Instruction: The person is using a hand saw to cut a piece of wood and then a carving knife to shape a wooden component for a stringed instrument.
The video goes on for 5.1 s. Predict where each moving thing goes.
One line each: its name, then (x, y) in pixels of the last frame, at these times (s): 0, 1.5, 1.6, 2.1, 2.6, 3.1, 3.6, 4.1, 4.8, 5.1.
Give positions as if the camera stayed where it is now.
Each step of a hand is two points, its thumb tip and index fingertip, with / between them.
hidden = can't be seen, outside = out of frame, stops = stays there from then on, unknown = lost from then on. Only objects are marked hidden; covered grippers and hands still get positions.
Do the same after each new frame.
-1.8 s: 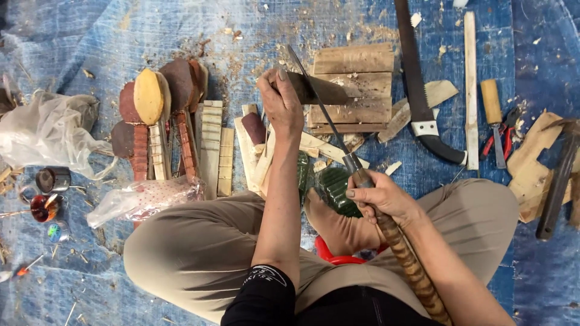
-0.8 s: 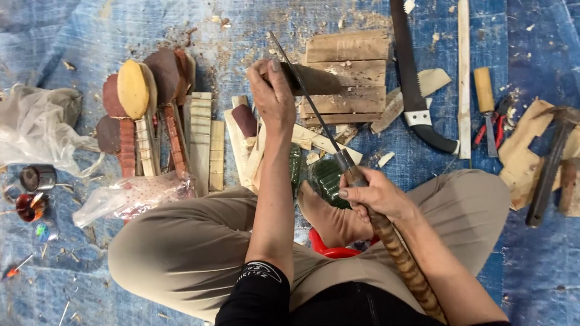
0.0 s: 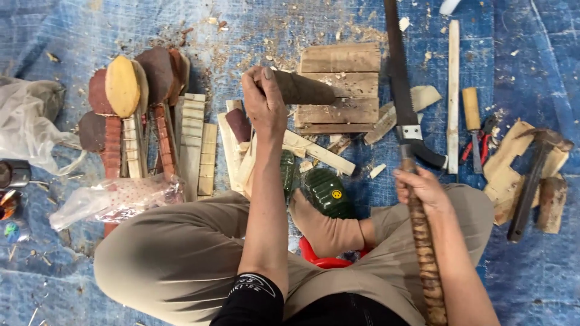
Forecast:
long knife with ridged wooden handle: (408, 161) (343, 184) (347, 180) (345, 177) (347, 176) (351, 175) (354, 178) (403, 158) (411, 154) (401, 157)
right hand: (394, 171)/(399, 173) (337, 212)/(341, 204) (339, 206)/(343, 200) (340, 205)/(342, 197) (340, 202)/(344, 197) (345, 204)/(347, 195) (348, 207)/(349, 197) (394, 179)/(394, 171) (401, 169)/(404, 168) (390, 172)/(396, 172)

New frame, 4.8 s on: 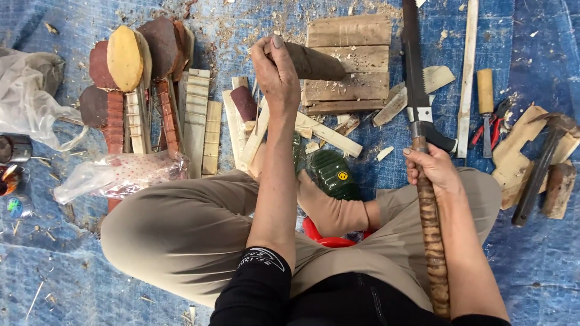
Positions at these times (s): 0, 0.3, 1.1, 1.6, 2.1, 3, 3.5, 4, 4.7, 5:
long knife with ridged wooden handle: (418, 138) (407, 141) (355, 156) (354, 158) (361, 152) (355, 153) (357, 148) (347, 145) stops
left hand: (278, 44)/(278, 39) (284, 42)/(282, 35) (289, 46)/(284, 39) (287, 45)/(283, 38) (282, 47)/(281, 42) (292, 49)/(287, 43) (308, 45)/(298, 52) (286, 47)/(283, 46) (293, 51)/(293, 49) (289, 50)/(291, 50)
right hand: (407, 152)/(410, 151) (395, 156)/(401, 155) (346, 183)/(351, 179) (348, 186)/(349, 180) (351, 174)/(354, 171) (349, 176)/(349, 171) (352, 167)/(353, 157) (338, 154)/(352, 157) stops

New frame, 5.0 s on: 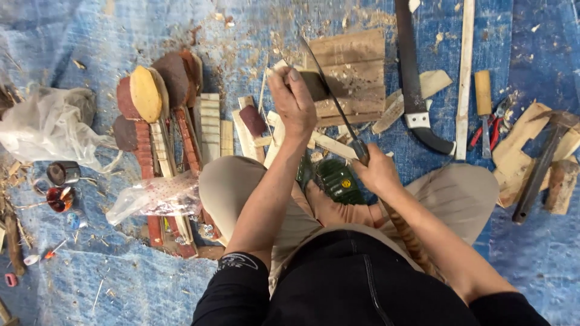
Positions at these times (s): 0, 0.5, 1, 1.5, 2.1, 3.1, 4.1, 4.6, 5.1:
dark brown wooden workpiece: (310, 85) (311, 84) (314, 82) (320, 84) (321, 84) (319, 84) (320, 83) stops
left hand: (294, 74)/(296, 71) (292, 72)/(292, 69) (301, 72)/(300, 65) (307, 73)/(306, 67) (302, 70)/(301, 66) (308, 76)/(307, 68) (309, 73)/(307, 64) (311, 75)/(311, 68) (316, 72)/(312, 65)

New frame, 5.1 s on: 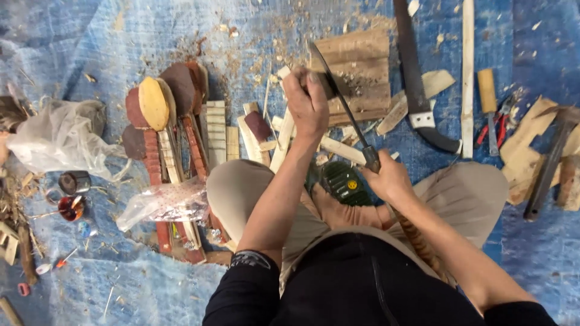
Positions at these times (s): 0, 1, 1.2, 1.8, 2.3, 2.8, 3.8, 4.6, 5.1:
left hand: (313, 77)/(309, 71) (307, 75)/(304, 70) (308, 76)/(303, 70) (307, 71)/(303, 66) (319, 72)/(302, 52) (319, 101)/(311, 79) (322, 93)/(317, 67) (319, 91)/(313, 67) (317, 93)/(311, 70)

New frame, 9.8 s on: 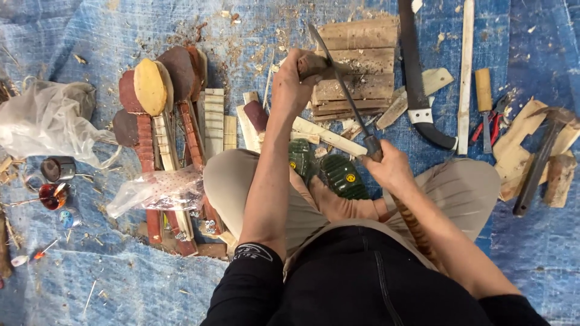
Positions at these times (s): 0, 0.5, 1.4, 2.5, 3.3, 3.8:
long knife with ridged wooden handle: (373, 148) (374, 151) (415, 125) (374, 146) (371, 149) (369, 147)
right hand: (362, 158)/(376, 160) (364, 162)/(375, 163) (398, 132)/(411, 130) (361, 157)/(372, 157) stops

